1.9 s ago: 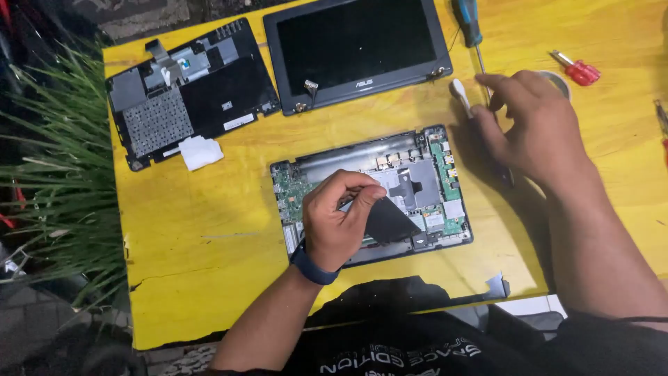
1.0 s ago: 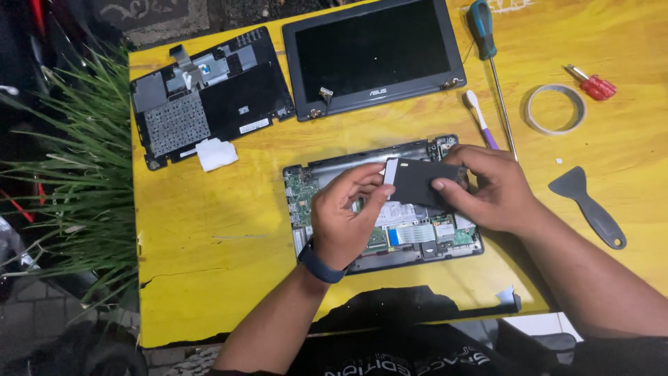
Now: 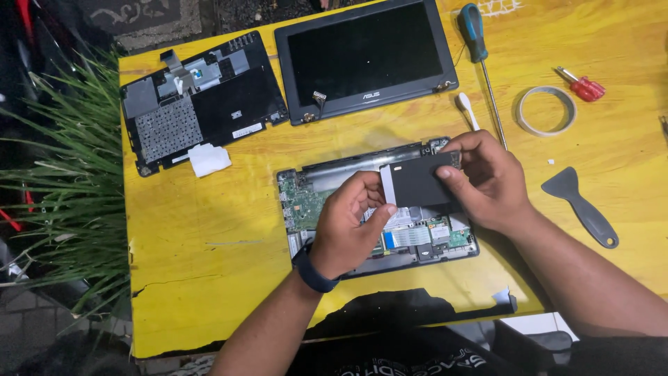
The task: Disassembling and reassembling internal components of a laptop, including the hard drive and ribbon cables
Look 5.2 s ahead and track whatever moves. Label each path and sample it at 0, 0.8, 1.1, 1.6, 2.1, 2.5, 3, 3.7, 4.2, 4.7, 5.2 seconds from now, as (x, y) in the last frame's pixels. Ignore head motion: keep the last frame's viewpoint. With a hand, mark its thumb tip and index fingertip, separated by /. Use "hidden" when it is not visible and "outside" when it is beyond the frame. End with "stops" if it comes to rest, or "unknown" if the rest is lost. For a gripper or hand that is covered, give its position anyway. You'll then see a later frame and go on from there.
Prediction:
black SSD drive: (420, 181) (403, 191) (407, 171) (405, 181) (407, 180) (409, 180) (422, 185) (425, 184) stops
white tape backing strip: (387, 185) (376, 207) (375, 177) (374, 186) (379, 190) (382, 194) hidden hidden hidden hidden hidden
left hand: (391, 206)/(390, 185) (365, 177)/(373, 182) (390, 196)/(383, 174) (371, 188)/(373, 181) (375, 192)/(376, 178) (380, 197)/(381, 185) (391, 200)/(397, 186) (407, 218)/(413, 196) (408, 220)/(411, 198) (409, 222)/(412, 200) (414, 220)/(416, 200)
right hand: (444, 169)/(446, 152) (428, 193)/(424, 156) (439, 176)/(436, 136) (437, 188)/(430, 150) (434, 182)/(426, 143) (443, 177)/(436, 138) (427, 200)/(438, 187) (420, 197)/(431, 183) (422, 198)/(435, 183) (420, 198)/(432, 186) (421, 200)/(434, 190)

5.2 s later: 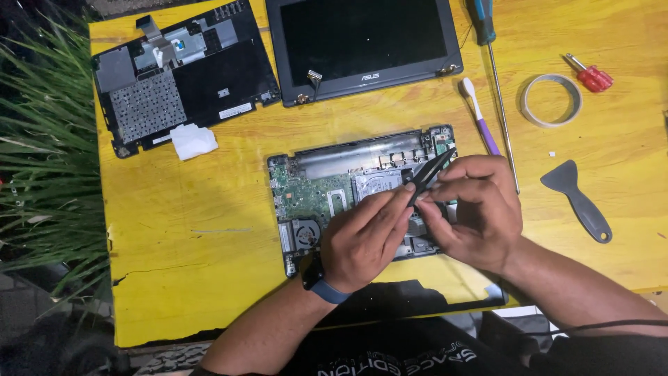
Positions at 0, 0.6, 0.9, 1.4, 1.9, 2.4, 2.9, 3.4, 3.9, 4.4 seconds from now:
black SSD drive: (429, 173) (429, 172) (431, 172) (433, 173) (432, 173) (432, 175) (431, 173) (432, 176) (427, 196) (415, 195)
left hand: (414, 214)/(417, 193) (414, 214)/(418, 192) (415, 214)/(420, 192) (413, 216)/(417, 194) (414, 215)/(420, 195) (415, 216)/(420, 196) (414, 214)/(419, 194) (415, 218)/(418, 198) (409, 214)/(420, 196) (403, 199)/(412, 195)
right hand: (422, 193)/(436, 182) (420, 202)/(444, 189) (423, 201)/(447, 192) (425, 201)/(451, 194) (425, 201)/(448, 193) (425, 203)/(452, 196) (424, 201)/(449, 196) (424, 201)/(447, 198) (425, 203)/(443, 205) (418, 208)/(429, 213)

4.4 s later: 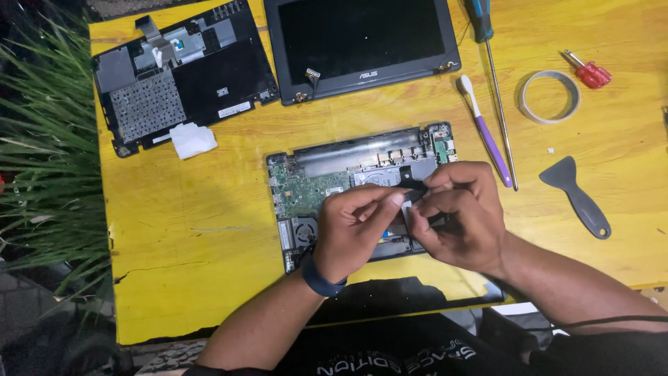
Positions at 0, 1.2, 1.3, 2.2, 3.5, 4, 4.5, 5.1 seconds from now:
black SSD drive: (413, 191) (350, 121) (354, 126) (410, 173) (475, 126) (483, 139) (480, 139) (478, 127)
hard drive in metal caddy: (392, 176) (392, 176) (392, 176) (392, 176) (392, 176) (392, 176) (392, 176) (395, 193)
white tape backing strip: (406, 209) (481, 111) (487, 106) (518, 147) stops
left hand: (401, 195)/(409, 191) (298, 145)/(315, 134) (300, 145)/(318, 132) (353, 169)/(371, 165) (360, 182)/(357, 160) (366, 187)/(358, 169) (372, 199)/(355, 177) (373, 189)/(360, 179)
right hand: (416, 204)/(427, 208) (498, 97)/(490, 97) (505, 93)/(495, 92) (419, 202)/(411, 146) (496, 145)/(446, 103) (518, 162)/(447, 113) (515, 159)/(449, 114) (500, 129)/(462, 109)

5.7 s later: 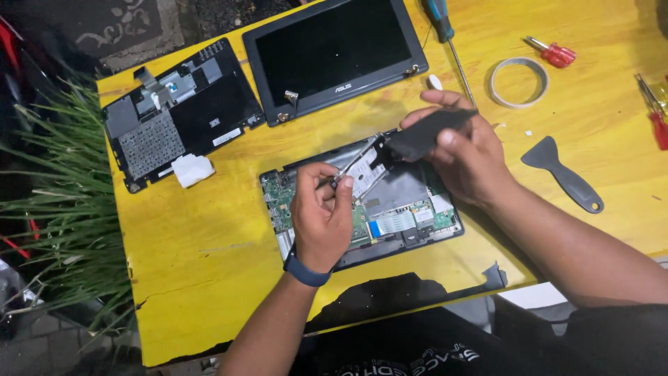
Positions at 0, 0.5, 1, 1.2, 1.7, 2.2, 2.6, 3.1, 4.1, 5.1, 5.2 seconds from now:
black SSD drive: (428, 134) (430, 159) (451, 135) (458, 130) (416, 170) (395, 184) stops
hard drive in metal caddy: (365, 170) (357, 163) (359, 162) (355, 161) (364, 165) (362, 180) stops
left hand: (342, 183)/(333, 176) (342, 180)/(330, 153) (331, 176)/(338, 153) (328, 175)/(330, 171) (346, 187)/(338, 146) (353, 186)/(364, 153) (352, 187)/(367, 155) (352, 188)/(367, 157) (352, 190)/(367, 155) (352, 189)/(368, 155) (356, 193)/(369, 156)
right hand: (443, 136)/(429, 97) (433, 193)/(438, 104) (427, 163)/(480, 114) (434, 157)/(477, 81) (416, 185)/(427, 142) (397, 213)/(381, 177) stops

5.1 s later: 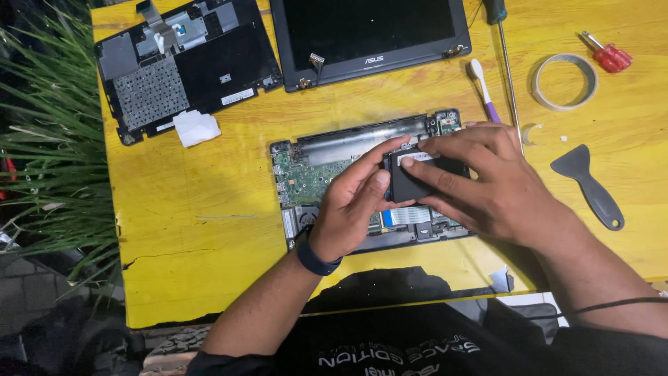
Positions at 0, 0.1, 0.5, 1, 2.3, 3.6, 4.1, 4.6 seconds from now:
black SSD drive: (424, 174) (424, 174) (422, 174) (423, 174) (419, 172) (414, 169) (411, 165) (401, 167)
hard drive in metal caddy: (388, 165) (389, 165) (388, 166) (387, 167) hidden hidden hidden (398, 143)
left hand: (385, 176)/(403, 141) (390, 181)/(404, 141) (402, 194)/(402, 144) (403, 194)/(400, 142) (390, 191)/(388, 142) (392, 176)/(391, 155) (401, 179)/(396, 152) (392, 177)/(389, 159)
right hand: (422, 205)/(412, 163) (423, 205)/(413, 162) (422, 208)/(411, 164) (421, 208)/(410, 162) (440, 171)/(449, 165) (444, 160)/(445, 162) (435, 161)/(437, 165) (432, 184)/(432, 170)

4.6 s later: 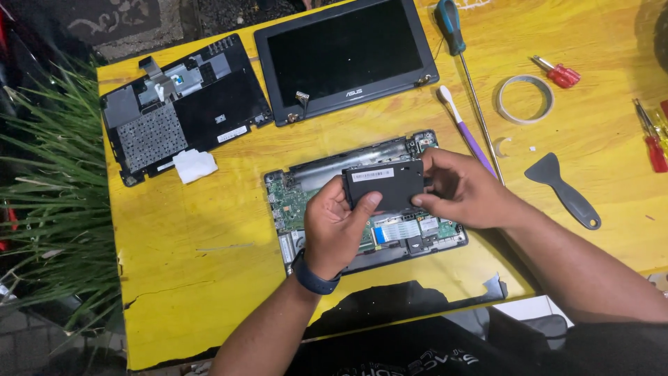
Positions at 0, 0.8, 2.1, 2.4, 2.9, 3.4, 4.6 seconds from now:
black SSD drive: (385, 187) (395, 199) (388, 190) (395, 185) (396, 179) (398, 169) (388, 183)
left hand: (377, 196)/(374, 180) (367, 189)/(372, 186) (357, 185)/(365, 186) (374, 191)/(377, 174) (373, 193)/(379, 190) (376, 199)/(374, 174) (365, 189)/(365, 181)
right hand: (415, 200)/(413, 187) (417, 177)/(437, 200) (414, 186)/(415, 192) (421, 172)/(424, 186) (420, 166)/(425, 182) (418, 166)/(420, 177) (420, 182)/(416, 182)

